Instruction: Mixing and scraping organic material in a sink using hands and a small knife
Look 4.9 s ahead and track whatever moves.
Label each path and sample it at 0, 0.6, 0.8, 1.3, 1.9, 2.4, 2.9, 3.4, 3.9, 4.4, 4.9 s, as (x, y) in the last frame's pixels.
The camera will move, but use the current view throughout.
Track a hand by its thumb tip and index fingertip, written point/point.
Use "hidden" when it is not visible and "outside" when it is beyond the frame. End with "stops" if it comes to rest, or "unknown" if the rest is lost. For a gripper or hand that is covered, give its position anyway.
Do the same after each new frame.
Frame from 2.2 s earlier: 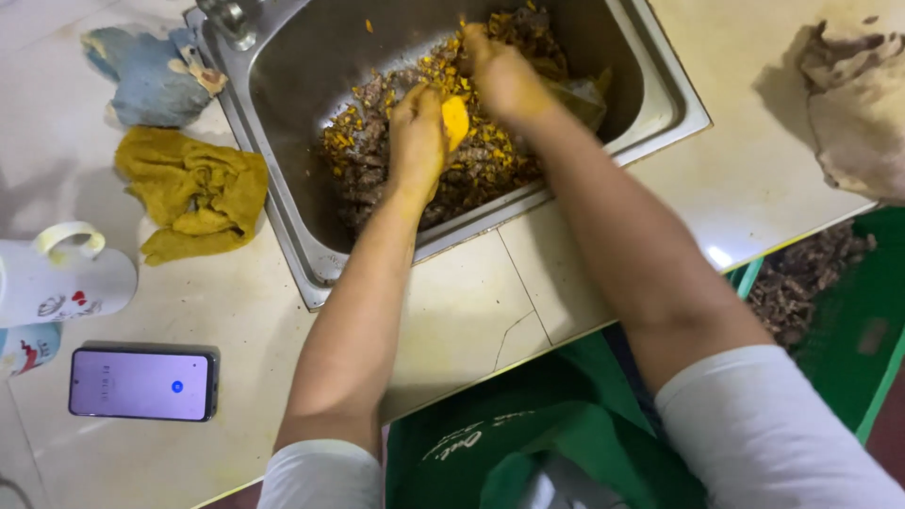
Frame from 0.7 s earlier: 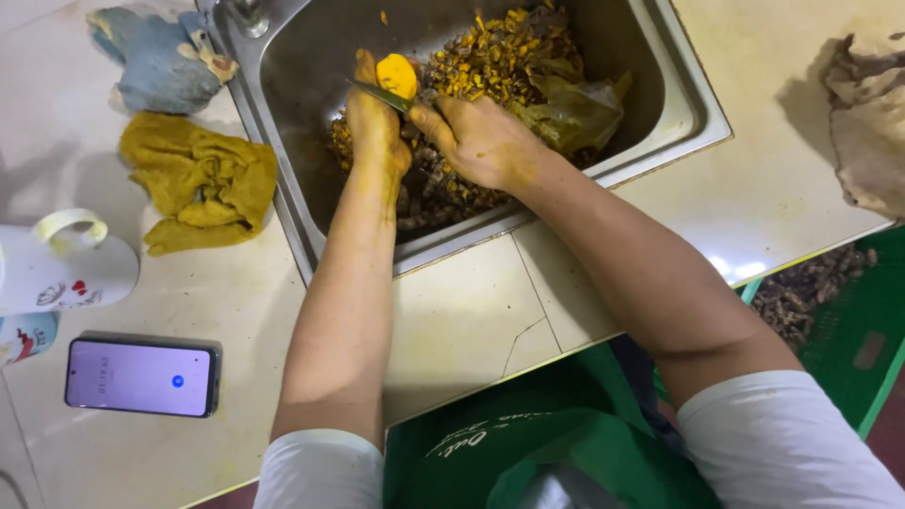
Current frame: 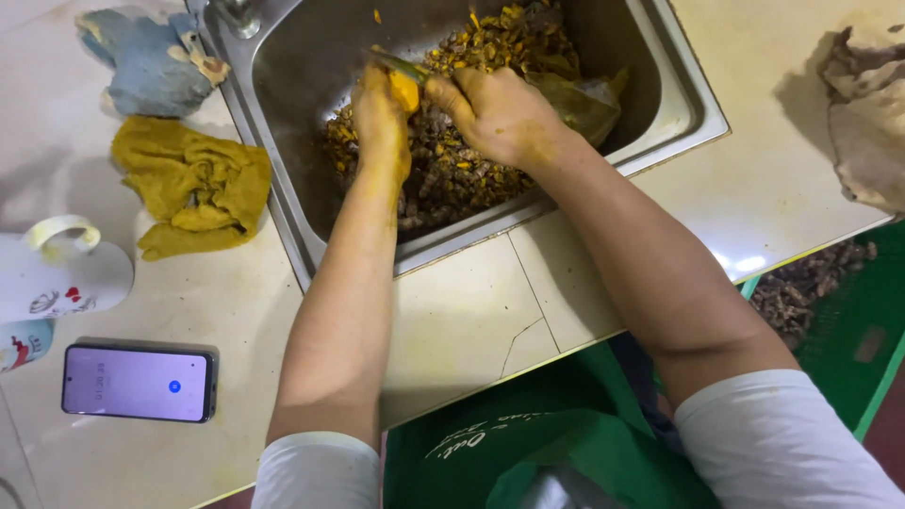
small knife: (403, 66) (400, 67) (429, 68) (491, 69) (499, 59) (482, 64) (473, 34) outside (409, 64) (414, 57) (414, 67)
thick peeled yellow turmeric chunk: (403, 91) (402, 88) (426, 100) (469, 157) (462, 125) (456, 101) (553, 81) (400, 60) (381, 61) (394, 63) (396, 64)
left hand: (375, 59)/(396, 79) (372, 60)/(400, 83) (395, 67)/(419, 79) (487, 180)/(476, 73) (443, 162)/(416, 136) (470, 127)/(467, 80) (545, 88)/(558, 23) (433, 62)/(406, 53) (354, 33)/(377, 39) (369, 40)/(364, 25) (354, 37)/(387, 54)
right hand: (433, 83)/(466, 108) (427, 85)/(462, 125) (453, 48)/(475, 85) (519, 138)/(505, 33) (528, 100)/(525, 58) (509, 109)/(510, 89) (502, 101)/(501, 95) (485, 31)/(492, 50) (444, 65)/(470, 103) (456, 54)/(478, 107) (454, 62)/(470, 105)

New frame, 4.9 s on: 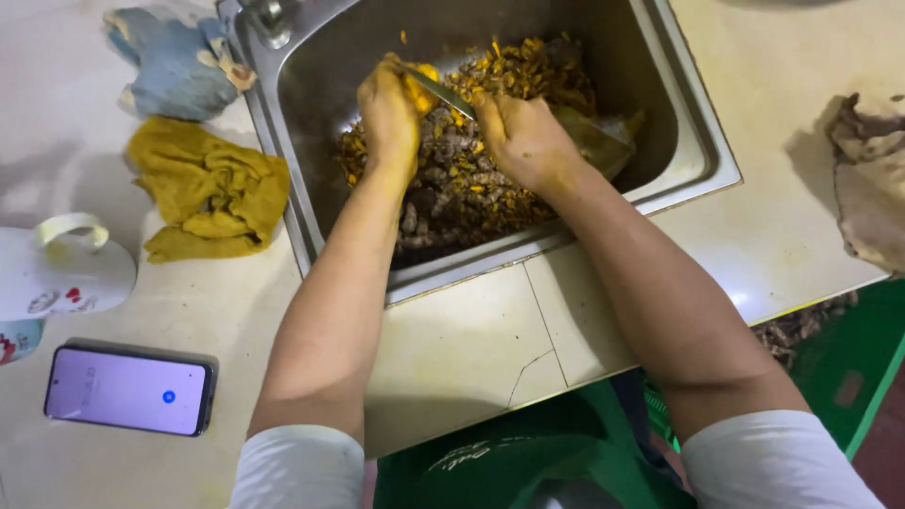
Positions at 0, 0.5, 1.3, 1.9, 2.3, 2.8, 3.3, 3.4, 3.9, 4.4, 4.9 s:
small knife: (441, 92) (438, 89) hidden hidden hidden (506, 105) (489, 100) (490, 101) (473, 52) (527, 17) (479, 21)
thick peeled yellow turmeric chunk: (421, 86) (427, 74) (448, 84) hidden hidden hidden hidden hidden hidden hidden hidden
brown knobby turmeric root: hidden hidden hidden hidden hidden (398, 90) (407, 106) (408, 105) (433, 83) (462, 58) (462, 54)
left hand: (383, 56)/(414, 76) (396, 58)/(415, 68) (459, 70)/(460, 69) unknown
right hand: (481, 91)/(493, 134) (480, 91)/(492, 135) (483, 150)/(493, 157) (504, 182)/(503, 169) (520, 114)/(521, 118) (516, 98)/(545, 122) (510, 97)/(536, 129) (508, 95)/(535, 134) (507, 57)/(523, 106) (494, 53)/(491, 99) (488, 62)/(481, 88)

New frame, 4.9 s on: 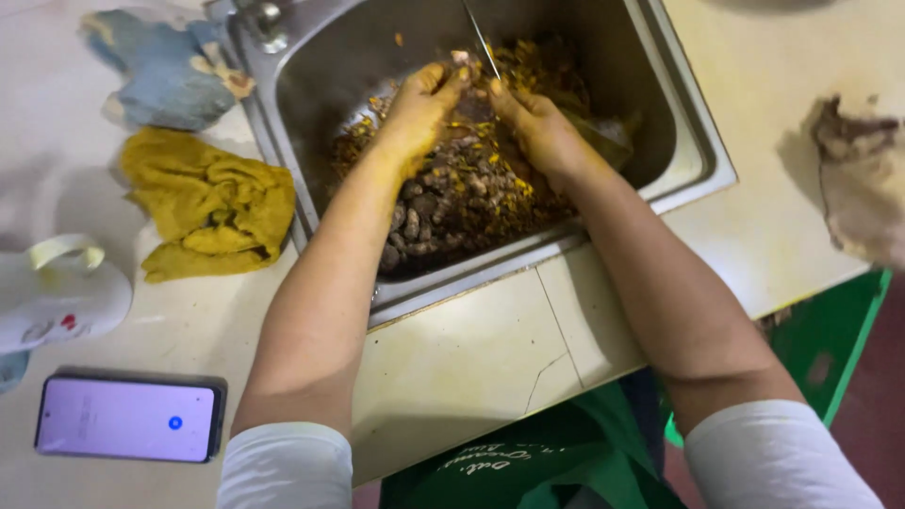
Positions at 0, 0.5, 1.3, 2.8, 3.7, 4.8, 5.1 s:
small knife: (484, 45) (425, 111) (447, 69) (433, 114) (450, 85) (464, 68) (455, 108)
brown knobby turmeric root: (465, 76) (426, 68) (439, 97) (434, 96) (462, 113) (453, 92) (456, 82)
left hand: (469, 71)/(478, 69) (418, 40)/(429, 28) (355, 48)/(456, 45) (341, 63)/(445, 60) (402, 36)/(503, 76) (414, 33)/(476, 38) (409, 45)/(467, 40)
right hand: (494, 86)/(484, 110) (461, 129)/(488, 156) (473, 101)/(484, 101) (444, 139)/(470, 144) (444, 139)/(466, 106) (451, 121)/(492, 121) (444, 141)/(484, 158)

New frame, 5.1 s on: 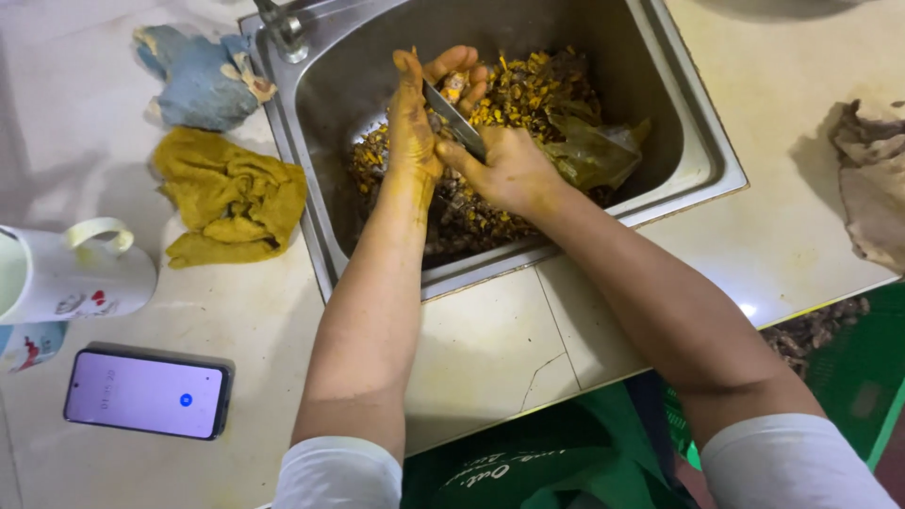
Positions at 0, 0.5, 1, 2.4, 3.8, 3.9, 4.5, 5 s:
small knife: (452, 117) (460, 104) (446, 115) (448, 105) (445, 78) (455, 77) (472, 65) (480, 79)
brown knobby turmeric root: (451, 92) (446, 108) (442, 88) (473, 103) (434, 101) (446, 108) (450, 96) (471, 99)
left hand: (405, 57)/(464, 54) (409, 74)/(469, 55) (362, 63)/(453, 40) (395, 53)/(491, 73) (356, 57)/(451, 54) (368, 56)/(460, 58) (379, 54)/(462, 47) (439, 53)/(493, 60)
right hand: (441, 148)/(481, 166) (442, 148)/(468, 169) (431, 145)/(454, 125) (449, 131)/(439, 123) (461, 112)/(489, 158) (462, 107)/(489, 147) (478, 96)/(485, 150) (471, 103)/(483, 145)

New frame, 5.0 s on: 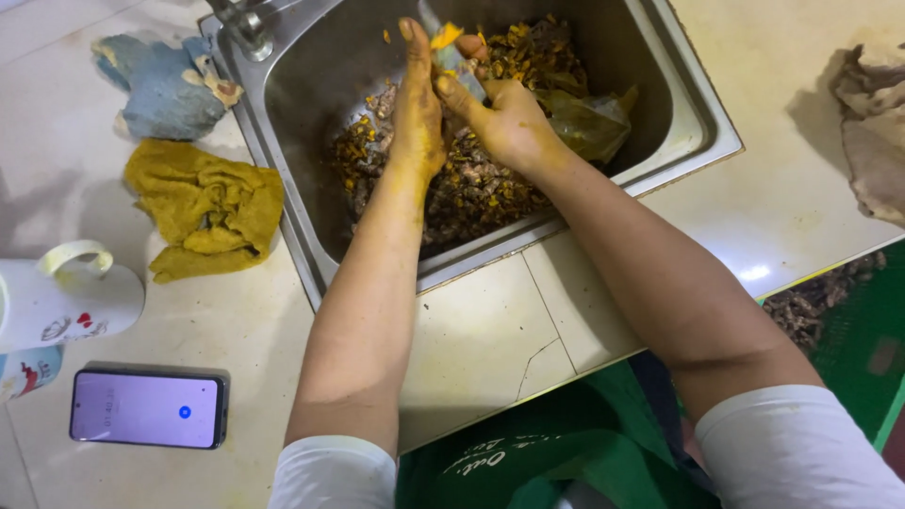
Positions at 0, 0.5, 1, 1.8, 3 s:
small knife: (452, 57) (479, 45) (472, 31) (475, 42) (486, 48)
left hand: (402, 34)/(465, 35) (443, 43)/(460, 37) (357, 29)/(441, 30) (371, 30)/(466, 51) (384, 37)/(471, 43)
right hand: (444, 83)/(464, 126) (456, 85)/(460, 106) (478, 46)/(500, 96) (470, 58)/(501, 105) (441, 92)/(468, 81)

